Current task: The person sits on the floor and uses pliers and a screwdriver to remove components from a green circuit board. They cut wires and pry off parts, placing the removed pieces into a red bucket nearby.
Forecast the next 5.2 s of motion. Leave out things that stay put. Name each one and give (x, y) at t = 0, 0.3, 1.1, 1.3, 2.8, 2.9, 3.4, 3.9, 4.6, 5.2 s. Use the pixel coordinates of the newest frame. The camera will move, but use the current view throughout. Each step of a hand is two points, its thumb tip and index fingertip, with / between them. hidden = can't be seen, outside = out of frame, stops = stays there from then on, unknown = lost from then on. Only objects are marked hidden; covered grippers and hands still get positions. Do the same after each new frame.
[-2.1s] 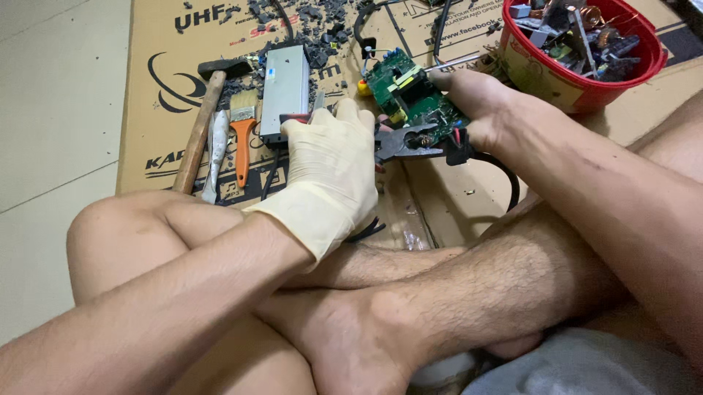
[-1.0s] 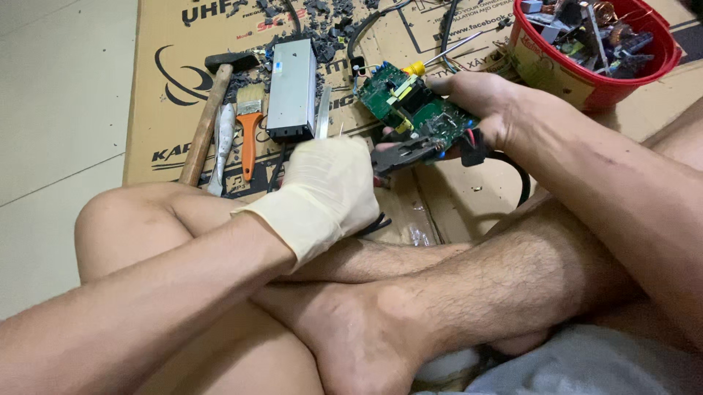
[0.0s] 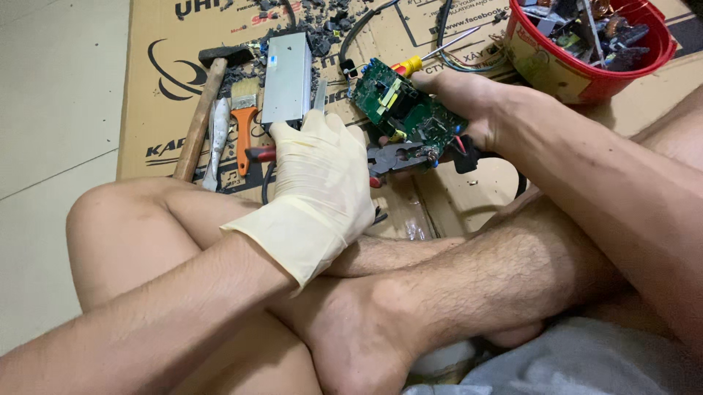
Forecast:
red and black pliers: (369, 161) (370, 161) (370, 158) (367, 164) (349, 131) (350, 129) (301, 185) (301, 185) (336, 153) (335, 151)
green circuit board with cables: (406, 108) (407, 108) (407, 109) (404, 110) (402, 113) (405, 109) (408, 73) (401, 76) (421, 70) (419, 88)
left hand: (354, 190)/(343, 154) (354, 187)/(339, 147) (354, 189)/(342, 160) (353, 192)/(344, 155) (363, 149)/(353, 166) (362, 148)/(350, 165) (402, 146)/(407, 138) (405, 150)/(408, 145) (358, 181)/(316, 163) (332, 176)/(313, 156)
right hand: (409, 83)/(393, 104) (411, 83)/(391, 106) (411, 79)/(382, 111) (408, 84)/(388, 106) (407, 83)/(375, 128) (412, 76)/(377, 125) (430, 30)/(385, 78) (424, 38)/(385, 84) (446, 32)/(404, 68) (442, 59)/(397, 85)

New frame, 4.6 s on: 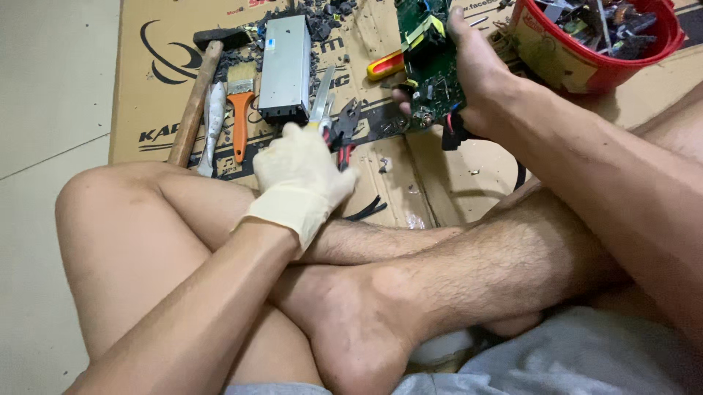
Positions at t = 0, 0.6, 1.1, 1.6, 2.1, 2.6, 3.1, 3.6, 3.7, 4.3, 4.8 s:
red and black pliers: (339, 138) (338, 138) (342, 109) (370, 118) (373, 127) (393, 140) (372, 122) (415, 122) (418, 124) (416, 128) (429, 122)
green circuit board with cables: (428, 55) (425, 75) (431, 73) (436, 67) (437, 62) (435, 65) (446, 63) (472, 31) (473, 31) (469, 38) (465, 39)
left hand: (359, 170)/(316, 151) (332, 165)/(313, 143) (344, 133)/(328, 138) (364, 169)/(338, 113) (334, 146)/(335, 125) (386, 190)/(375, 195) (360, 168)/(352, 170) (408, 179)/(393, 219) (405, 184)/(392, 229) (404, 182)/(392, 223) (417, 179)/(408, 218)
right hand: (456, 15)/(410, 53) (450, 44)/(403, 71) (445, 56)/(407, 70) (454, 55)/(433, 60) (452, 52)/(409, 61) (445, 49)/(403, 76) (470, 52)/(423, 55) outside/(451, 24) outside/(451, 25) outside/(451, 26) outside/(448, 34)

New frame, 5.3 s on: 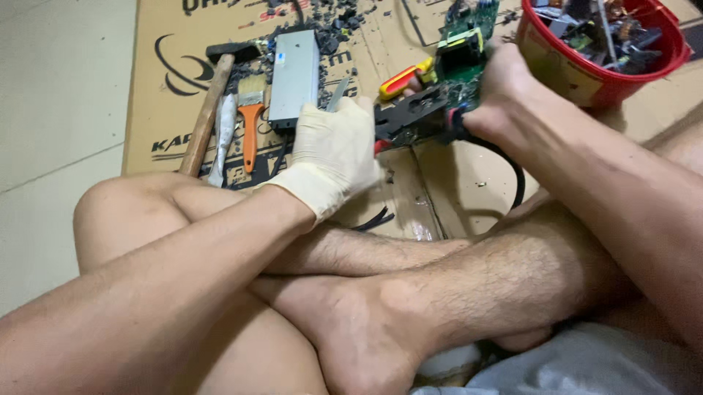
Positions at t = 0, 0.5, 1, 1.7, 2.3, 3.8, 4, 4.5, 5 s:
red and black pliers: (382, 127) (392, 146) (394, 178) (391, 162) (381, 112) (377, 144) (385, 148) (396, 187) (414, 158)
green circuit board with cables: (461, 59) (455, 62) (456, 62) (434, 69) (451, 74) (439, 89) (439, 87) (446, 87) (439, 86)
left hand: (384, 168)/(361, 123) (390, 186)/(370, 162) (411, 188)/(403, 178) (399, 180)/(408, 198) (381, 144)/(377, 168) (368, 184)/(353, 144) (374, 179)/(357, 174) (415, 199)/(413, 215) (425, 170)/(439, 188)
right hand: (479, 51)/(447, 60) (479, 42)/(431, 65) (490, 34)/(431, 65) (448, 44)/(398, 71) (469, 61)/(416, 68) (459, 79)/(430, 85) (461, 76)/(435, 81) (457, 77)/(417, 83) (457, 75)/(420, 81)

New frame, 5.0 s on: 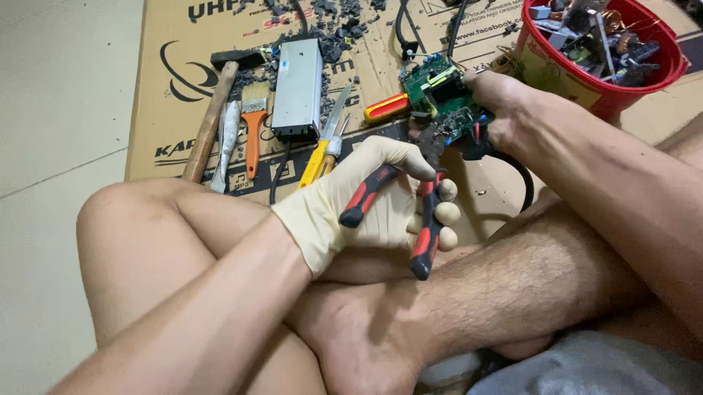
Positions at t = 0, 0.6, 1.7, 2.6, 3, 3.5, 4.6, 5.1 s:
red and black pliers: (417, 170) (413, 165) (394, 124) (401, 141) (422, 146) (408, 163) (326, 131) (313, 141)
green circuit board with cables: (442, 97) (441, 91) (467, 66) (465, 65) (461, 64) (444, 75) (408, 77) (411, 98)
left hand: (428, 182)/(442, 199) (410, 169)/(428, 175) (401, 173)/(409, 174) (388, 177)/(374, 160) (426, 177)/(427, 201) (429, 202)/(398, 193) (312, 159)/(304, 171) (306, 161)/(300, 154)
right hand: (460, 86)/(422, 92) (463, 63)/(432, 88) (490, 39)/(450, 54) (513, 32)/(448, 61) (499, 22)/(441, 62) (480, 40)/(421, 74) (461, 68)/(471, 47) (379, 141)/(384, 97)

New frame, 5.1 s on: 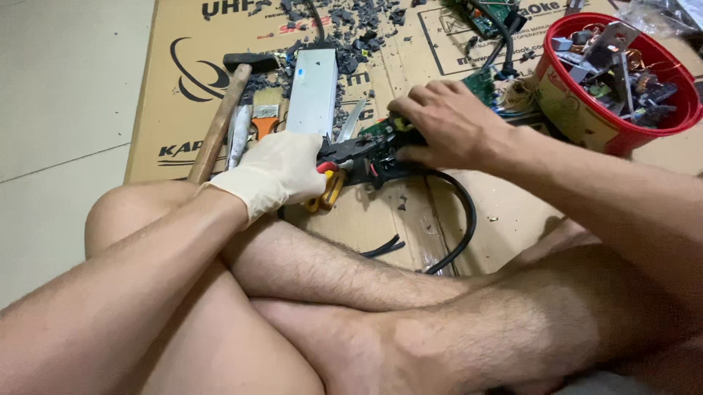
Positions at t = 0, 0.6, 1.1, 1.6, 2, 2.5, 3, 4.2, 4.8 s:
red and black pliers: (327, 158) (333, 144) (343, 160) (355, 173) (366, 178) (373, 187) (419, 98) (401, 165) (410, 179)
green circuit board with cables: (431, 123) (437, 114) (432, 112) (436, 101) (446, 101) (442, 101) (460, 56) (452, 135) (452, 135)
small copper coil component: hidden hidden hidden hidden hidden hidden (410, 49) (433, 125) (434, 142)
left hand: (319, 178)/(313, 169) (321, 162)/(314, 157) (334, 182)/(320, 183) (371, 214)/(357, 250) (387, 199)/(371, 196) (398, 185)/(382, 197) (407, 115)/(403, 122) (399, 193)/(382, 188) (398, 199)/(379, 181)
right hand: (395, 164)/(403, 119) (395, 120)/(409, 125) (390, 100)/(413, 118) (382, 95)/(408, 115) (390, 100)/(404, 113) (388, 97)/(412, 113) (426, 130)/(429, 128) (423, 108)/(415, 128) (423, 148)/(434, 153)

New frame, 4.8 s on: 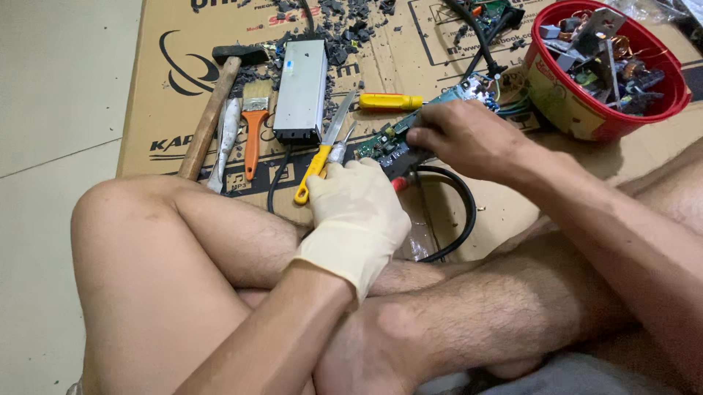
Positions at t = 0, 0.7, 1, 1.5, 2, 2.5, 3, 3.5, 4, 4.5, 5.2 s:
red and black pliers: (393, 176) (376, 175) (373, 162) (402, 205) (394, 231) stops
yellow-handled knife: (325, 146) (325, 146) (325, 146) (325, 146) (330, 144) (324, 149) (382, 125) (355, 132) (392, 136) (391, 139) (382, 141)
small copper coil component: (417, 138) (408, 151) (406, 136) (422, 108) (400, 126) (398, 133) (387, 136) stops
left hand: (382, 195)/(364, 177) (351, 190)/(349, 172) (360, 187)/(342, 153) (416, 225)/(392, 196) (318, 164)/(320, 167) (328, 165)/(336, 152) (376, 145)/(389, 151) (372, 135)/(381, 137) (394, 147)/(390, 126) (397, 152)/(391, 131) (390, 143)/(389, 128)
right hand: (407, 144)/(418, 149) (402, 150)/(409, 159) (402, 142)/(411, 141) (418, 111)/(425, 116) (414, 128)/(397, 133) (407, 146)/(393, 139) (394, 148)/(386, 140) (398, 140)/(386, 130) (396, 142)/(390, 133) (394, 144)/(391, 132) (390, 143)/(389, 132)

